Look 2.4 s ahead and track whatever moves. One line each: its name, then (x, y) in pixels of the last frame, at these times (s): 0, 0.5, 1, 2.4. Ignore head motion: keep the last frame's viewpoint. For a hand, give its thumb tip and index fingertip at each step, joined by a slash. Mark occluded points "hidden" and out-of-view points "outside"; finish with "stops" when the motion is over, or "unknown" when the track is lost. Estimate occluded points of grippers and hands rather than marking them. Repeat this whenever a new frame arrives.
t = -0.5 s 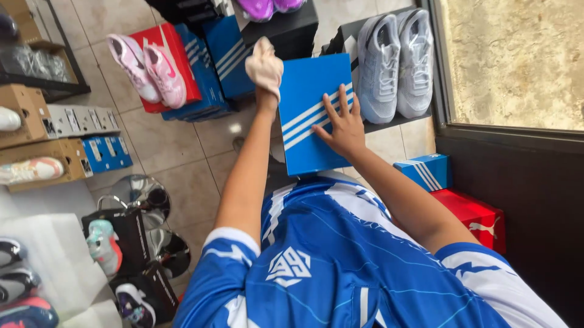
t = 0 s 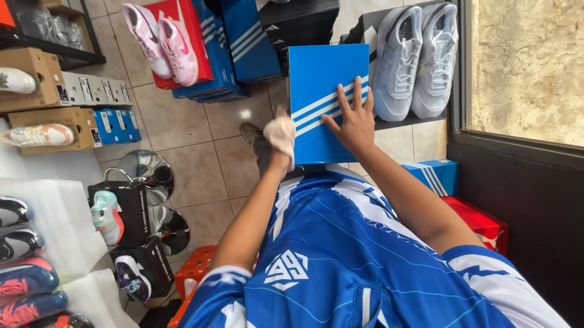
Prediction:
blue shoebox with white stripes: (329, 105) (329, 105) (305, 113) (281, 104)
beige cleaning cloth: (281, 133) (319, 96) (275, 105) (219, 103)
left hand: (286, 120)/(287, 117) (315, 109)/(320, 90) (273, 114)/(292, 117) (219, 86)/(220, 68)
right hand: (323, 117)/(338, 88) (333, 108)/(344, 82) (273, 131)/(284, 86) (223, 121)/(229, 104)

